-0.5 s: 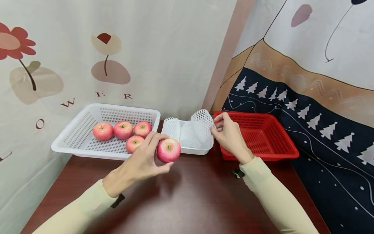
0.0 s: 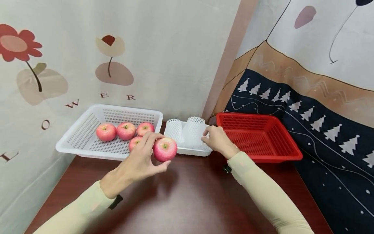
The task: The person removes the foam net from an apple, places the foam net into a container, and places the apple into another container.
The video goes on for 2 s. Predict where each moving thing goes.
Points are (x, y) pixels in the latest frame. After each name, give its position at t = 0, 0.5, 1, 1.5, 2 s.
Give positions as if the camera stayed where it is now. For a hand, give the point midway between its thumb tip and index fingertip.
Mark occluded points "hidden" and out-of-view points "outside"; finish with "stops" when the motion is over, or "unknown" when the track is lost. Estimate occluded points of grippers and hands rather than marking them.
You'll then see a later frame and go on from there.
red apple: (165, 150) (156, 140) (142, 131) (128, 133) (119, 143)
left hand: (161, 151) (152, 140) (139, 131) (124, 134) (115, 142)
right hand: (198, 137) (206, 135) (210, 133) (220, 134) (227, 135)

